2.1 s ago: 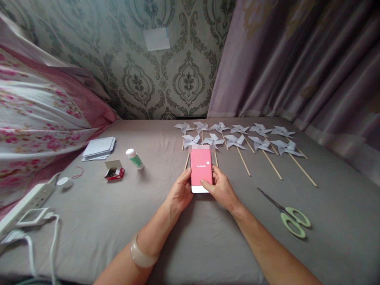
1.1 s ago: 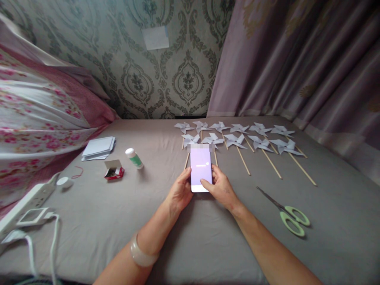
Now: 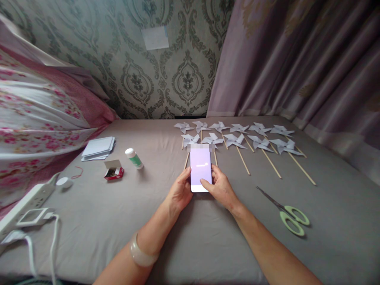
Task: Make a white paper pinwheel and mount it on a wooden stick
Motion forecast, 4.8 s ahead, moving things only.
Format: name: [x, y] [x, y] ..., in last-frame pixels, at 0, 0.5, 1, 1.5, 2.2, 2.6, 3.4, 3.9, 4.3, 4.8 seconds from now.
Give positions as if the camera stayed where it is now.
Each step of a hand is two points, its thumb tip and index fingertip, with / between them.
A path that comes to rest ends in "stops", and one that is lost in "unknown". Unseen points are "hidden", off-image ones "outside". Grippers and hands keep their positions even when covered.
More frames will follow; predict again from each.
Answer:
right hand: [200, 180]/[202, 168] [200, 180]/[203, 168] [200, 181]/[202, 168] [205, 186]/[199, 168] [204, 179]/[198, 169] [210, 170]/[205, 163] [208, 190]/[202, 159] [206, 184]/[202, 161] [196, 183]/[206, 161] [203, 176]/[205, 163]

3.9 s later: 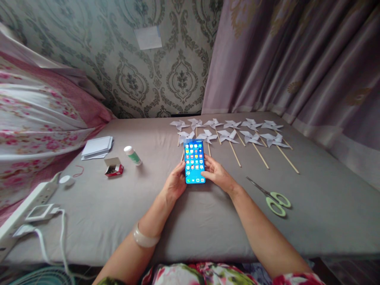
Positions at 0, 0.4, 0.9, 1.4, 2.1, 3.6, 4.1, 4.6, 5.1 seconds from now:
right hand: [200, 175]/[196, 155] [191, 176]/[201, 156] [197, 169]/[199, 157] [205, 162]/[200, 159] [205, 162]/[203, 156] [204, 163]/[204, 155] [205, 162]/[205, 155] [207, 160]/[208, 156] [208, 159]/[209, 157]

